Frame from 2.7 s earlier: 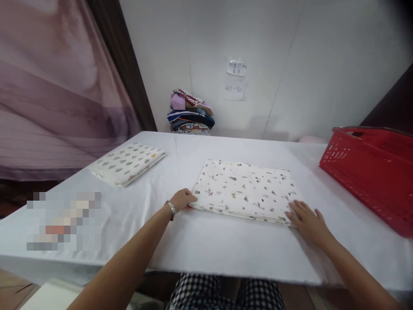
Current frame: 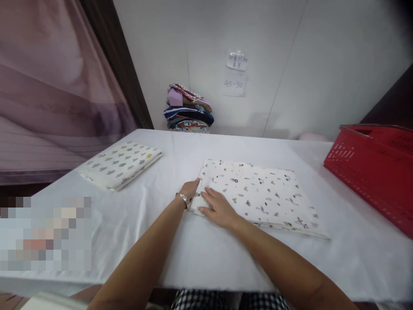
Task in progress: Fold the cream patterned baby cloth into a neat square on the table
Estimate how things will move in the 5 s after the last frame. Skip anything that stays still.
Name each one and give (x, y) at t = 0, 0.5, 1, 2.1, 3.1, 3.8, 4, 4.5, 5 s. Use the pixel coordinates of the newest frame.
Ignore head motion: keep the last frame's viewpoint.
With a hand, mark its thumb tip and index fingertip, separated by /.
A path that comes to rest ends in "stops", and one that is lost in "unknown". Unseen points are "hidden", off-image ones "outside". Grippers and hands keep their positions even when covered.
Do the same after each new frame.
cream patterned baby cloth: (256, 195) (255, 195) (254, 195) (244, 193) (242, 192) (244, 191) stops
right hand: (200, 209)/(201, 192) (207, 186)/(205, 184) (205, 181)/(206, 184) (245, 184)/(243, 176) (285, 172)/(290, 170) (291, 173)/(297, 174) (299, 187)/(306, 186) (289, 201)/(291, 190) (243, 184)/(246, 173)

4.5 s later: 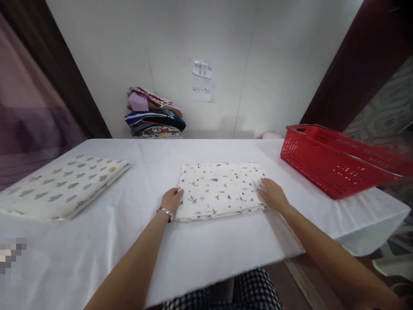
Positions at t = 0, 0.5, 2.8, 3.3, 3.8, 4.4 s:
right hand: (261, 190)/(261, 181) (222, 183)/(224, 173) (184, 163)/(188, 166) (186, 168)/(188, 169) (183, 167)/(181, 166) (188, 180)/(190, 173)

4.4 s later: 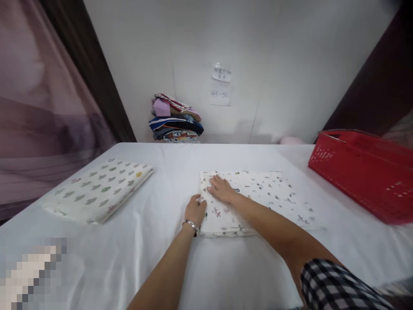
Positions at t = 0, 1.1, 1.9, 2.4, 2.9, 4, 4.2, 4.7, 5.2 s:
cream patterned baby cloth: (252, 200) (277, 194) (294, 195) (286, 194) (285, 192) (252, 193) (245, 191) (252, 191) (251, 192)
right hand: (210, 188)/(211, 179) (294, 179)/(280, 176) unknown

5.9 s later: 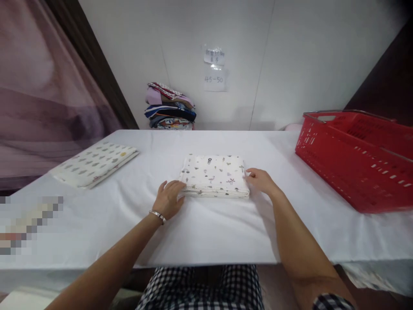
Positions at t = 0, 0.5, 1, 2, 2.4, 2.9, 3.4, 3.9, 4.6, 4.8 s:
left hand: (181, 196)/(185, 186) (199, 188)/(202, 187) (197, 186)/(199, 189) (201, 193)/(201, 190) (198, 193)/(197, 191) (198, 194)/(198, 189) (197, 193)/(198, 189) (197, 193)/(198, 190) (197, 196)/(199, 193) (195, 195)/(196, 197)
right hand: (247, 178)/(244, 173) (230, 190)/(227, 190) (232, 186)/(231, 191) (232, 194)/(231, 192) (236, 194)/(232, 193) (237, 194)/(233, 189) (248, 187)/(251, 196) (243, 190)/(250, 197) (244, 186)/(249, 189) (250, 189)/(255, 189)

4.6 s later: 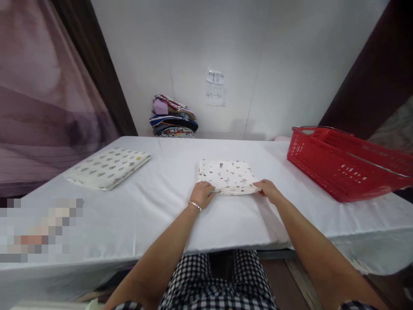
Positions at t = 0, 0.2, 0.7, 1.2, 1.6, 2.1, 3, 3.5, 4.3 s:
left hand: (215, 193)/(216, 190) (215, 191)/(215, 193) (201, 186)/(201, 188) (204, 188)/(202, 191) (205, 188)/(203, 193) (205, 189)/(202, 195) (205, 189)/(202, 195) (202, 178)/(203, 179) (202, 169)/(202, 171)
right hand: (253, 184)/(257, 186) (257, 186)/(260, 186) (219, 187)/(217, 188) (209, 193)/(207, 193) (209, 192)/(208, 193) (210, 193)/(210, 195) stops

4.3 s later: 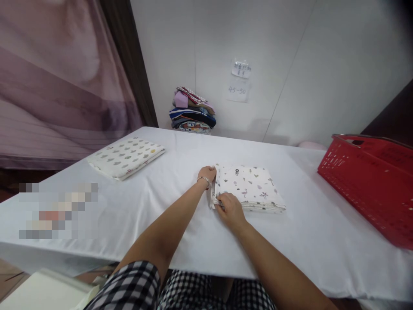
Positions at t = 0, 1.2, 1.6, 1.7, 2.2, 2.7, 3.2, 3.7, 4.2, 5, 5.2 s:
right hand: (218, 203)/(217, 203) (217, 204)/(215, 203) (218, 205)/(215, 204) (218, 206)/(215, 204) (218, 205)/(216, 204) (219, 203)/(218, 204) (216, 186)/(219, 191) (221, 190)/(221, 192) stops

